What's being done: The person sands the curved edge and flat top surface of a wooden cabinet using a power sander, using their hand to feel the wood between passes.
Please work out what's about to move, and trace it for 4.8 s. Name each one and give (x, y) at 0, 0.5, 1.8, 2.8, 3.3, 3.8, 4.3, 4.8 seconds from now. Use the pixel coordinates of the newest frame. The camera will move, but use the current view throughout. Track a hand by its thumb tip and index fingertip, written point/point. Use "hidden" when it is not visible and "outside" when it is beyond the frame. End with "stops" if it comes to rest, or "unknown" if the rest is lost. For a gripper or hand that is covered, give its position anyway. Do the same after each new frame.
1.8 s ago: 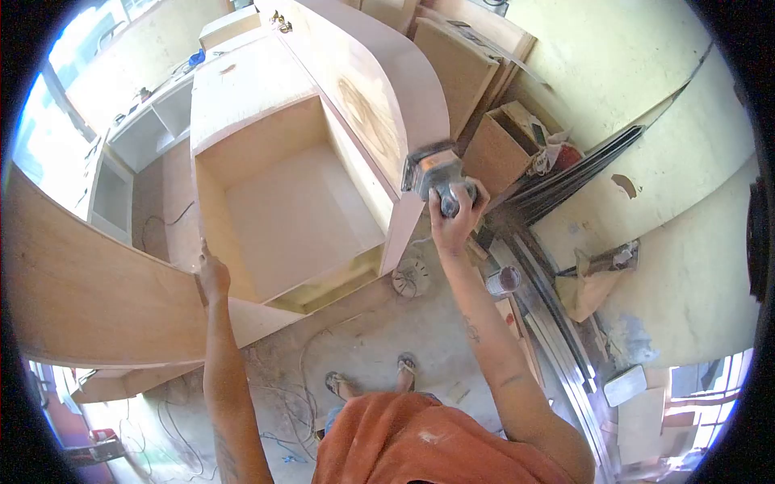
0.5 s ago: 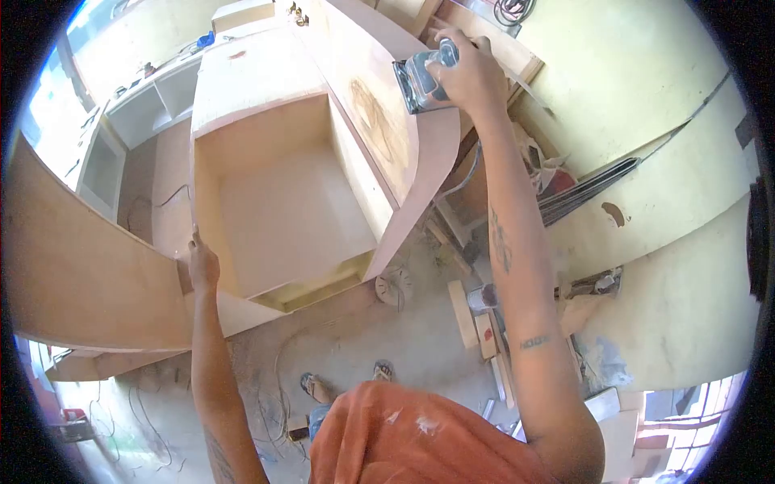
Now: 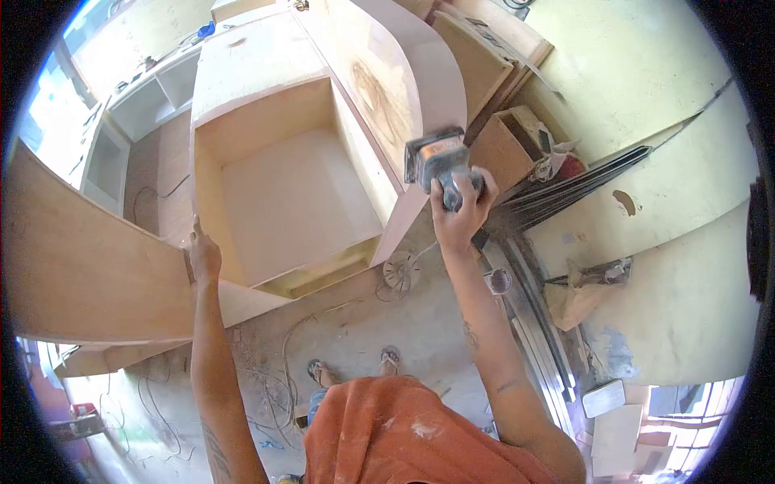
gray and orange power sander: (441, 166) (450, 173) (454, 143) (454, 106) (431, 41) (448, 143) (445, 189) (452, 105)
right hand: (435, 183)/(456, 175) (442, 189)/(466, 187) (455, 155)/(481, 142) (458, 105)/(480, 80) (432, 17)/outside (445, 156)/(467, 142) (433, 203)/(457, 201) (456, 103)/(478, 78)

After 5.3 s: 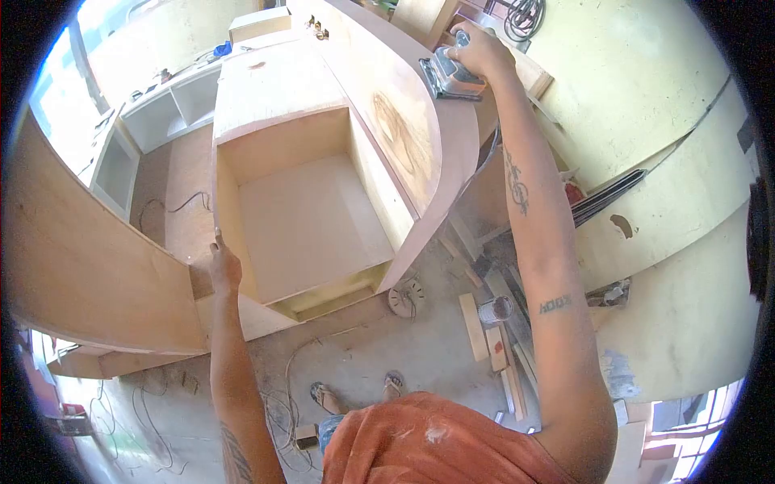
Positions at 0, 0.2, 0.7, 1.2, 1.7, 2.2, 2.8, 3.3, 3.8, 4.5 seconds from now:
gray and orange power sander: (452, 71) (457, 102) (457, 208) (471, 174) (456, 216) (468, 114) (457, 102) (456, 97) (446, 96) (443, 89)
right hand: (449, 52)/(458, 30) (462, 90)/(475, 68) (449, 223)/(471, 219) (470, 187)/(493, 177) (446, 230)/(470, 226) (473, 103)/(488, 80) (466, 81)/(482, 59) (466, 74)/(478, 57) (453, 76)/(465, 61) (450, 62)/(460, 44)

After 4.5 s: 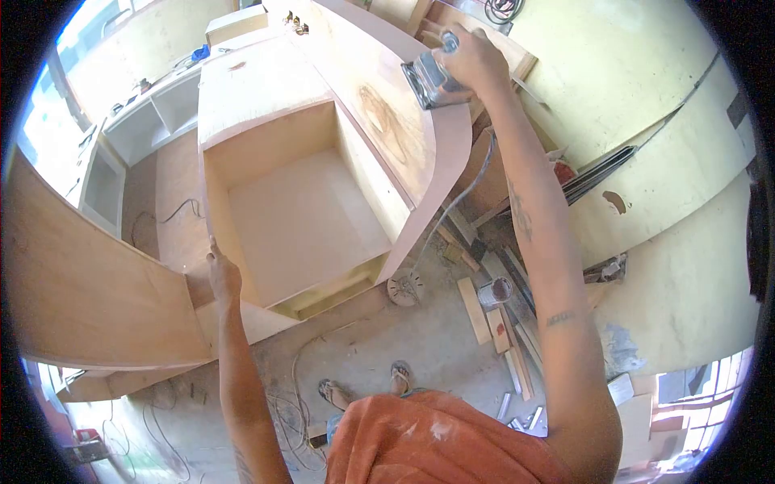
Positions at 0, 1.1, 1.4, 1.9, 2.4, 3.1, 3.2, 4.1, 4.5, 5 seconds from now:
gray and orange power sander: (432, 76) (452, 191) (457, 143) (427, 62) (453, 141) (457, 184) (450, 195) (445, 103) (453, 180) (459, 166)
right hand: (438, 49)/(448, 31) (453, 205)/(471, 199) (463, 143)/(480, 128) (427, 35)/(436, 21) (461, 142)/(476, 126) (459, 199)/(477, 194) (453, 209)/(469, 205) (453, 89)/(466, 71) (452, 196)/(469, 187) (462, 179)/(480, 169)

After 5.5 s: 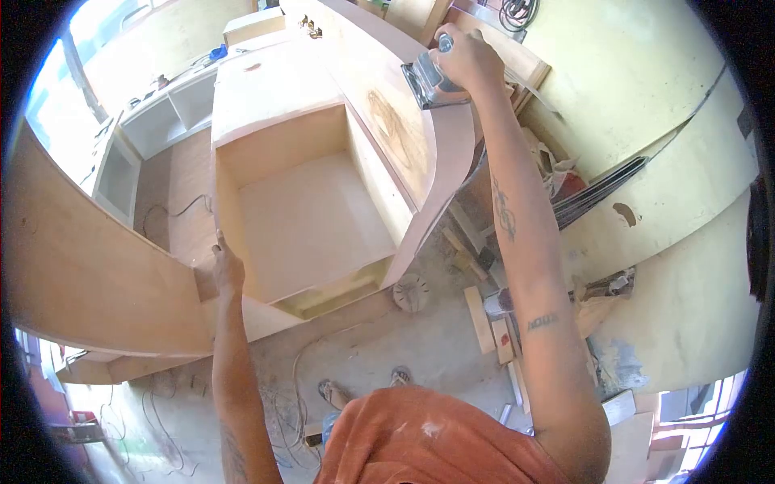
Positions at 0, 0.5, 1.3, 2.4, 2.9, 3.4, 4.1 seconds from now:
gray and orange power sander: (432, 77) (450, 161) (458, 153) (469, 170) (472, 184) (453, 75) (474, 167)
left hand: (229, 256)/(216, 230) (226, 254)/(215, 232) (227, 256)/(215, 232) (222, 253)/(206, 243) (217, 254)/(206, 244) (218, 252)/(212, 244) (219, 250)/(212, 241)
right hand: (435, 50)/(443, 32) (455, 170)/(469, 160) (464, 155)/(479, 142) (471, 183)/(488, 172) (473, 198)/(490, 192) (453, 56)/(458, 37) (477, 178)/(491, 171)

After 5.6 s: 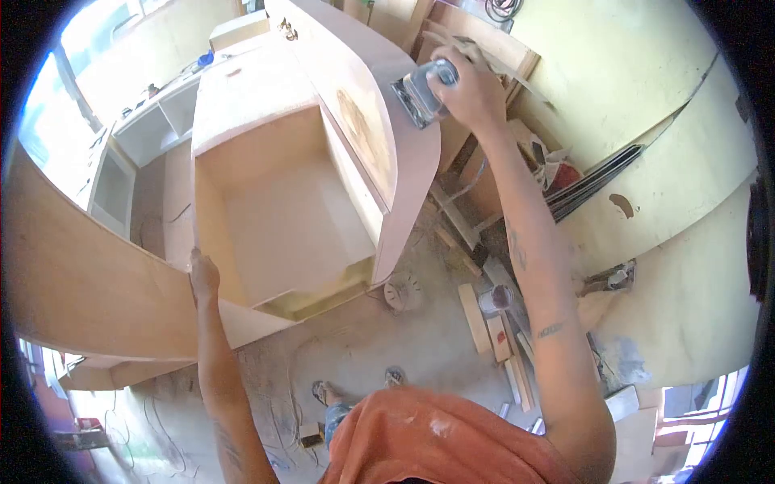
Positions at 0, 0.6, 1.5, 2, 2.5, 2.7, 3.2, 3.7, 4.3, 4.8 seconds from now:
gray and orange power sander: (424, 92) (435, 205) (419, 62) (444, 156) (445, 176) (438, 135) (403, 71) (433, 187) (432, 143) (404, 60)
right hand: (429, 80)/(435, 58) (429, 224)/(443, 218) (417, 36)/(424, 19) (450, 168)/(463, 159) (449, 191)/(463, 185) (449, 134)/(460, 122) (403, 44)/(412, 26) (436, 205)/(451, 198) (443, 143)/(456, 123) (406, 31)/(416, 18)

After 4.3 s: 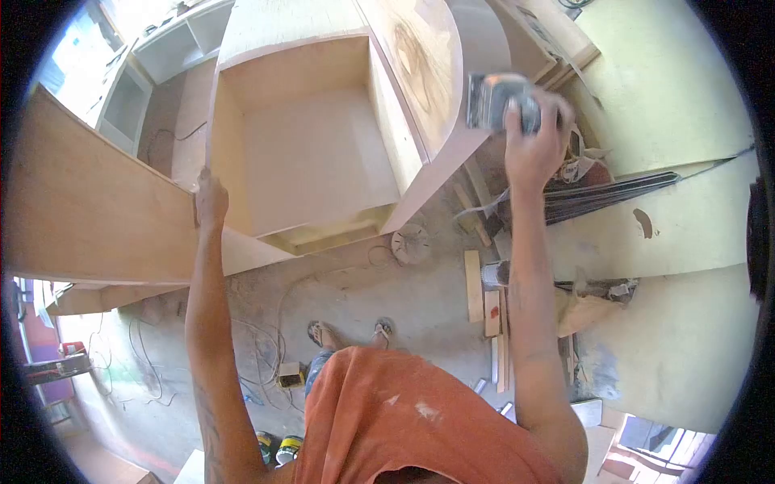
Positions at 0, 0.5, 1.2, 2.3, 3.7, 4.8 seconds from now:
gray and orange power sander: (501, 104) (486, 12) (497, 70) (488, 146) (493, 83) (480, 11)
right hand: (513, 107)/(532, 91) outside (513, 58)/(528, 45) (483, 163)/(504, 160) (505, 73)/(524, 55) outside

